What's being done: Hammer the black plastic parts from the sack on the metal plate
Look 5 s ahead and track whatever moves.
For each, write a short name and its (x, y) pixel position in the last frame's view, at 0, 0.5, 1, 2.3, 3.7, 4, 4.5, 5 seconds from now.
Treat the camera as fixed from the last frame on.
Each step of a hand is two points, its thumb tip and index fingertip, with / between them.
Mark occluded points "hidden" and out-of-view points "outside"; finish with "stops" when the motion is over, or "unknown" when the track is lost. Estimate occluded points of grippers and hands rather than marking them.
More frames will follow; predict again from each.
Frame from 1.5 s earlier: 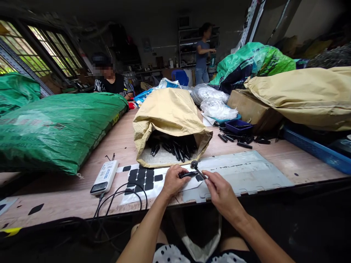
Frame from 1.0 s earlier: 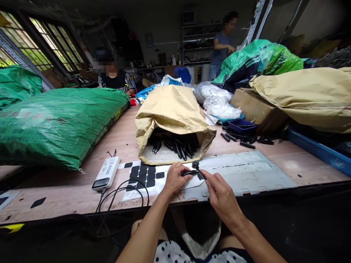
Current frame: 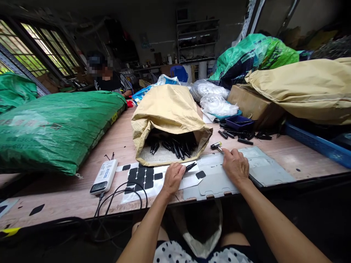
small hammer: (223, 152) (223, 153) (223, 153) (223, 153) (218, 169) (202, 180) (203, 178) (227, 154)
black plastic part: (189, 167) (207, 197) hidden hidden hidden hidden hidden hidden
black plastic part: hidden hidden hidden (171, 151) (191, 174) stops
left hand: (184, 166)/(183, 176) (203, 201)/(205, 199) (204, 229)/(206, 221) (175, 151)/(172, 161) (190, 178)/(190, 175) stops
right hand: (225, 156)/(223, 150) (225, 155)/(224, 150) (225, 155)/(224, 151) (225, 155)/(224, 151) (222, 172)/(217, 164) (209, 186)/(201, 175) (211, 186)/(202, 173) (230, 158)/(226, 151)

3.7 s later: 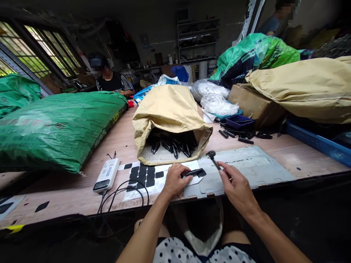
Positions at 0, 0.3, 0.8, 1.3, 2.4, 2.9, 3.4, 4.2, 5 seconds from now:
small hammer: (218, 167) (203, 178) (204, 176) (228, 153) (227, 151) (227, 151) (227, 152) (204, 174) (210, 172)
black plastic part: (191, 172) (190, 173) (189, 173) (191, 171) (192, 212) hidden hidden hidden hidden
black plastic part: hidden hidden hidden hidden hidden hidden (184, 164) (191, 174) (192, 173)
left hand: (191, 176)/(191, 173) (191, 176)/(192, 173) (191, 176)/(192, 173) (190, 174)/(191, 171) (197, 212)/(198, 214) (193, 171)/(191, 173) (185, 166)/(183, 165) (193, 177)/(193, 173) (191, 176)/(191, 173)
right hand: (222, 170)/(217, 163) (210, 184)/(202, 173) (211, 183)/(203, 171) (231, 156)/(227, 150) (230, 153)/(228, 148) (230, 153)/(228, 149) (230, 153)/(228, 149) (212, 178)/(204, 169) (216, 177)/(209, 167)

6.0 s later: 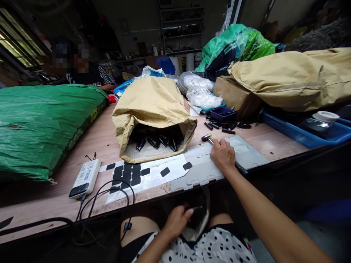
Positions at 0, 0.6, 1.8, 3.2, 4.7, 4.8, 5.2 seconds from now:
small hammer: (213, 144) (213, 143) (216, 143) (207, 150) (210, 145) stops
left hand: (193, 211)/(193, 213) (173, 156)/(174, 157) (180, 170)/(180, 167) (179, 171)/(179, 167) unknown
right hand: (215, 146)/(213, 141) (215, 147)/(214, 141) (218, 147)/(215, 143) (211, 154)/(207, 147) (211, 147)/(210, 142) stops

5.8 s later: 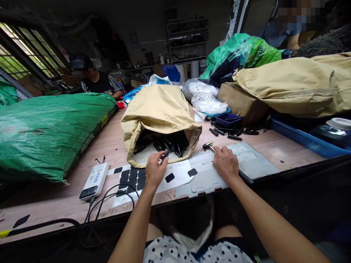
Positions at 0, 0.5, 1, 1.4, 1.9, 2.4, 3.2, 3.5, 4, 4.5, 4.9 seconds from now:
small hammer: (214, 151) (217, 151) (193, 176) (196, 176) (213, 154) (213, 150) (213, 150) (213, 150) (214, 150) (214, 150) (213, 155)
black plastic part: (163, 156) (185, 173) (185, 175) (185, 174) (186, 174) (184, 173) (192, 212) hidden hidden hidden hidden
black plastic part: (140, 149) (140, 149) (140, 149) (140, 149) (140, 149) (140, 149) (140, 149) (140, 149) (147, 149) (182, 172) (182, 174)
left hand: (166, 158)/(166, 152) (185, 175)/(186, 172) (184, 179)/(185, 176) (184, 179)/(185, 175) (183, 179)/(184, 175) (183, 177)/(184, 174) (196, 218)/(195, 211) (190, 199)/(194, 202) (148, 153)/(147, 150) (184, 175)/(185, 169) (182, 177)/(184, 173)
right hand: (217, 153)/(215, 148) (219, 153)/(217, 148) (198, 182)/(191, 172) (202, 183)/(194, 172) (216, 157)/(212, 151) (216, 153)/(213, 147) (215, 153)/(214, 146) (215, 152)/(214, 146) (215, 152)/(214, 147) (216, 153)/(214, 147) (215, 159)/(212, 152)

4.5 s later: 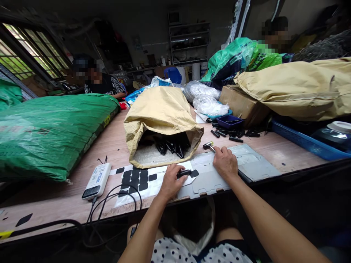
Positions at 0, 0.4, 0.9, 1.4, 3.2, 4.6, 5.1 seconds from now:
small hammer: (215, 151) (214, 157) (191, 181) (206, 168) (217, 150) stops
black plastic part: (184, 173) (184, 174) (183, 174) (183, 175) (193, 215) hidden hidden
black plastic part: hidden hidden hidden hidden hidden (159, 154) (183, 175)
left hand: (185, 176)/(187, 170) (184, 178)/(185, 174) (183, 178)/(184, 176) (183, 178)/(185, 174) (205, 227)/(202, 219) (158, 157)/(157, 154) (185, 179)/(184, 175)
right hand: (217, 154)/(215, 148) (217, 160)/(213, 153) (198, 185)/(189, 175) (212, 174)/(205, 163) (217, 151)/(216, 147) stops

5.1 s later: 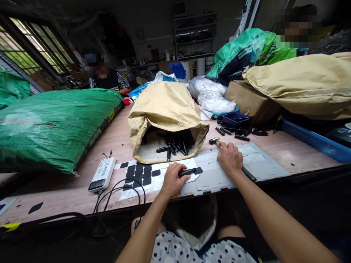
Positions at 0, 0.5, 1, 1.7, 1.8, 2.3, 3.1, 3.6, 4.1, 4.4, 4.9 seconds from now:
small hammer: (221, 147) (200, 172) (198, 174) (222, 151) (221, 149) (221, 149) (221, 148) (221, 149) (222, 149) (214, 158) (197, 175)
black plastic part: (187, 172) (187, 172) (187, 172) (188, 172) (187, 172) (194, 178) hidden hidden hidden hidden hidden
black plastic part: (169, 154) (169, 154) (169, 154) (169, 154) (169, 154) (169, 154) (169, 154) (167, 156) (187, 170) stops
left hand: (188, 176)/(188, 172) (189, 175)/(187, 171) (189, 175)/(188, 172) (186, 176)/(187, 172) (186, 176)/(187, 172) (191, 181)/(194, 180) (199, 189)/(197, 199) (169, 159)/(167, 162) (188, 173)/(188, 169) stops
right hand: (223, 149)/(221, 144) (206, 175)/(199, 166) (203, 182)/(195, 170) (225, 154)/(222, 148) (223, 151)/(221, 146) (223, 150)/(221, 145) (222, 151)/(221, 145) (222, 151)/(221, 145) (222, 151)/(221, 145) (216, 162)/(213, 154) (202, 179)/(195, 169)

